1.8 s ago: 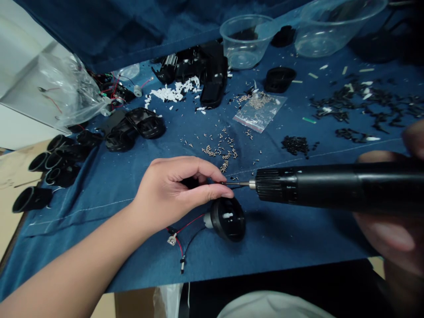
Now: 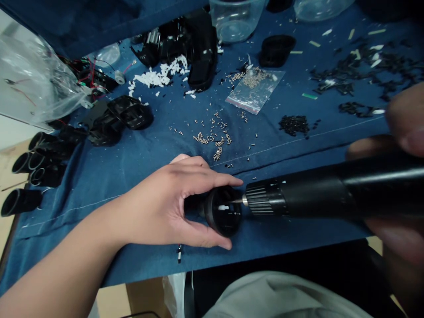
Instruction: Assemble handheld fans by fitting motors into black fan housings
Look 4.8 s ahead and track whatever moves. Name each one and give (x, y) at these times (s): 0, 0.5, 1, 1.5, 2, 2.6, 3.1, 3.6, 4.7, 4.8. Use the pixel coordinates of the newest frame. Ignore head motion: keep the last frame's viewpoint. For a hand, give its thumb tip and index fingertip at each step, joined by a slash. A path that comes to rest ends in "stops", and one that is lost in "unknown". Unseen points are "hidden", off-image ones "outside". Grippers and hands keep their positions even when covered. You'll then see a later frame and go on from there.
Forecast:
black fan housing with wired motor: (220, 209) (220, 210) (212, 201) (201, 198) (150, 184) (161, 176) (183, 180) (168, 208) (175, 213) (182, 210)
left hand: (230, 253)/(246, 188) (230, 251)/(247, 186) (230, 242)/(231, 189) (218, 199)/(197, 186) unknown

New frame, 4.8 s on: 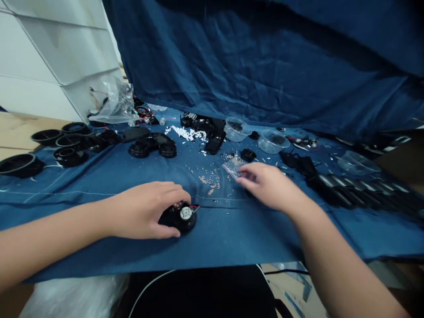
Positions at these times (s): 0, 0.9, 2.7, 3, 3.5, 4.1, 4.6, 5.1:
black fan housing with wired motor: (183, 217) (187, 212) (181, 188) (182, 190) stops
left hand: (177, 234)/(187, 208) (184, 231)/(188, 203) (180, 199)/(179, 184) (178, 200)/(184, 189) (178, 202)/(181, 194) (179, 203)/(180, 195) stops
right hand: (235, 181)/(235, 176) (254, 163)/(256, 164) (231, 189)/(231, 191) (227, 185)/(229, 188) (184, 197)/(181, 200) (186, 197)/(184, 200) (186, 199)/(184, 203) (186, 205)/(181, 202)

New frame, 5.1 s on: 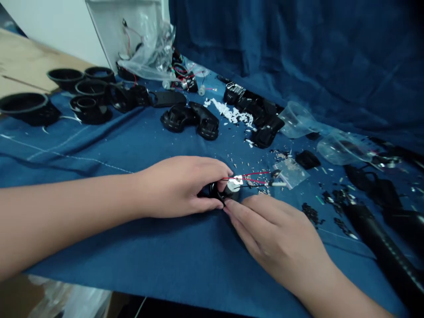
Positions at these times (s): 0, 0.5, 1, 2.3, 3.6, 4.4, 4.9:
black fan housing with wired motor: (227, 190) (238, 191) (235, 193) (237, 192) (231, 191) (232, 185) (229, 182)
left hand: (220, 203)/(221, 195) (232, 205)/(234, 209) (238, 214)/(230, 219) (235, 209)/(231, 214) (226, 202)/(224, 202) (232, 206)/(225, 206) (228, 192)/(223, 194)
right hand: (232, 212)/(225, 206) (256, 200)/(258, 198) (246, 210)/(247, 192) (266, 215)/(257, 224) (255, 221)/(235, 206) (242, 213)/(234, 202) (246, 198)/(241, 195)

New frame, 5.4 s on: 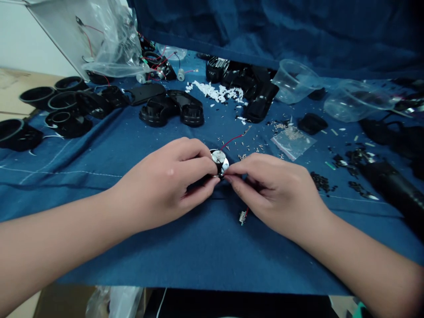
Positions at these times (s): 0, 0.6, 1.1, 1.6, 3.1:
black electric screwdriver: (399, 193) (399, 193) (399, 193) (399, 193) outside
black fan housing with wired motor: (218, 165) (218, 164) (217, 162) (219, 161) (222, 182)
left hand: (214, 177)/(215, 179) (212, 175)/(216, 180) (212, 175)/(216, 178) (214, 176)/(220, 173) (219, 193)/(225, 195)
right hand: (234, 176)/(224, 177) (232, 171)/(224, 174) (233, 169)/(223, 172) (233, 170)/(224, 174) outside

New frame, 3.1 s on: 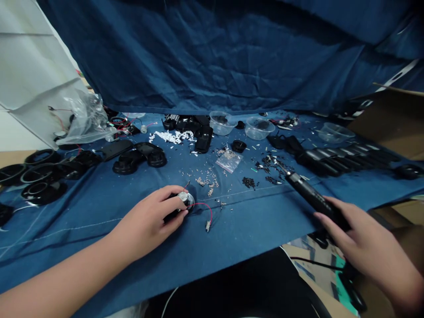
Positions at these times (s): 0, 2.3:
right hand: (315, 213)/(317, 198) (337, 194)/(326, 187)

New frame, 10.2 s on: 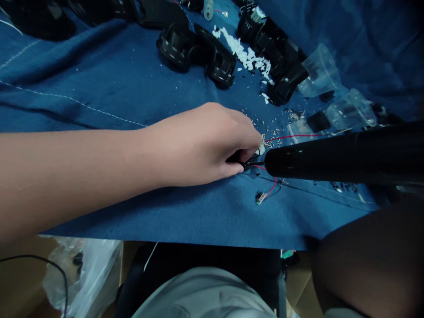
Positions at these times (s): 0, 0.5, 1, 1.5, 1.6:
black electric screwdriver: hidden hidden outside (412, 236) (403, 231)
black fan housing with wired motor: (252, 156) (252, 152) (250, 147) (242, 145) (247, 147)
left hand: (237, 164)/(240, 165) (235, 164)/(239, 165) (246, 160)/(238, 160) (236, 159)/(230, 145) (244, 161)/(236, 144)

